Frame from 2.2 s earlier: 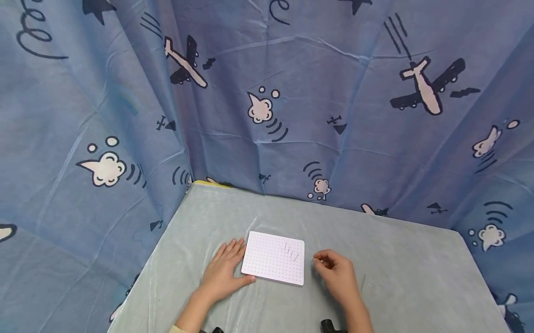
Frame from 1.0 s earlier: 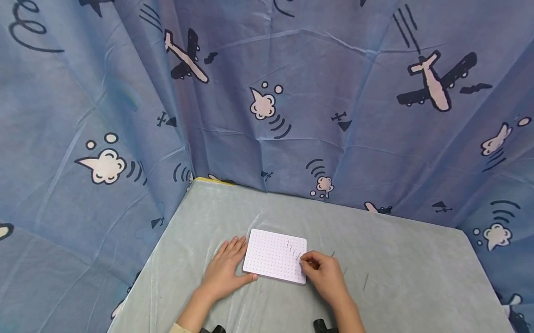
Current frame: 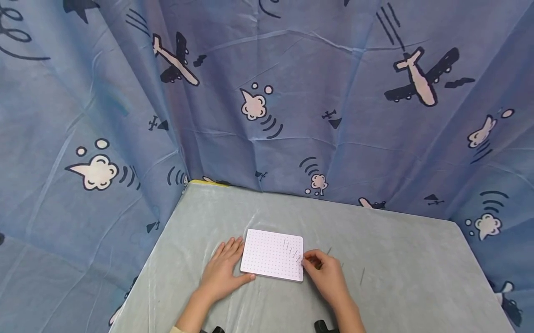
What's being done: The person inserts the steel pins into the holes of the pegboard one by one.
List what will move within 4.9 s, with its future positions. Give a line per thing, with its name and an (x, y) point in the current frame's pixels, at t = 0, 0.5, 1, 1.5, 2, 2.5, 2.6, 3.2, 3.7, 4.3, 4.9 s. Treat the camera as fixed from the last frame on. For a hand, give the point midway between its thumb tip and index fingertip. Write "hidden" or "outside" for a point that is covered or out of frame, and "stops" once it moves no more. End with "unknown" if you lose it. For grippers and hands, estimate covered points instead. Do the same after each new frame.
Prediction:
steel pin: (362, 276) (362, 276) (362, 275) (363, 274) (363, 273) (365, 274) (365, 275) (350, 269) (328, 263) (303, 263) (299, 261)
right hand: (312, 258) (328, 257) (346, 257) (363, 266) (371, 268) (376, 275) (377, 275) (362, 268) (337, 259) (315, 259) (310, 260)

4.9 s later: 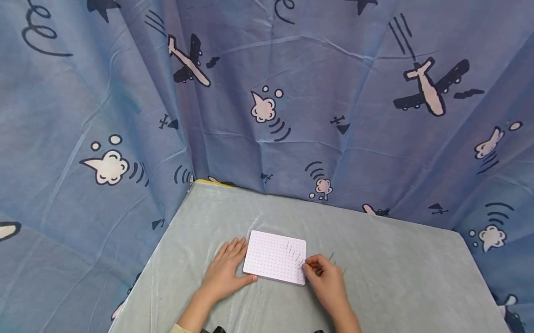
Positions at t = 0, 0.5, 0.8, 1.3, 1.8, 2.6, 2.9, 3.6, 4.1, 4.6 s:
steel pin: (344, 272) (344, 272) (344, 272) hidden hidden (343, 272) (346, 275) (344, 279) (337, 275) (322, 269)
right hand: (314, 263) (311, 266) (311, 266) (321, 266) (344, 269) (352, 272) (357, 275) (358, 279) (350, 274) (333, 270)

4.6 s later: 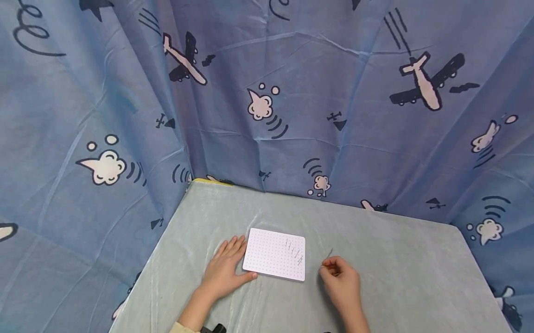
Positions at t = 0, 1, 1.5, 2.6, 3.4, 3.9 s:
steel pin: (321, 265) (297, 265) stops
right hand: (332, 266) (308, 266) (305, 265) (325, 262) (337, 263) (345, 269)

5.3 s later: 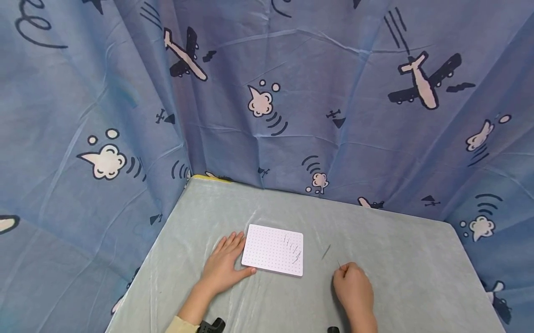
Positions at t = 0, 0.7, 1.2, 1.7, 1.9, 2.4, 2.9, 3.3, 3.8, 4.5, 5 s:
steel pin: (339, 267) (320, 261) (300, 262) (296, 263) stops
right hand: (351, 272) (332, 259) (312, 260) (306, 264) (305, 265) (304, 267) (304, 266) (319, 258) (328, 248) (339, 253) (345, 261)

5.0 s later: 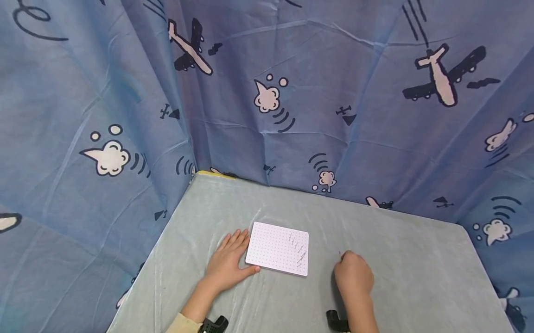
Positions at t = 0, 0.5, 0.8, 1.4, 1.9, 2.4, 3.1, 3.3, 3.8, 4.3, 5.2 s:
steel pin: (337, 258) (339, 263) (343, 260) (329, 255) (311, 259) (301, 265) stops
right hand: (351, 262) (352, 265) (355, 261) (340, 256) (320, 260) (311, 267) (308, 269) (309, 269) (310, 269) (328, 260) (352, 262)

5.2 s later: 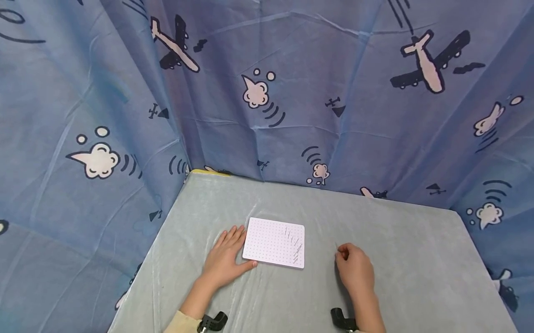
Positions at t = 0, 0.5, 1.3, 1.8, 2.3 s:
steel pin: (338, 250) (342, 254) (335, 258) (318, 253) (302, 252)
right hand: (347, 253) (354, 257) (350, 259) (327, 254) (312, 253)

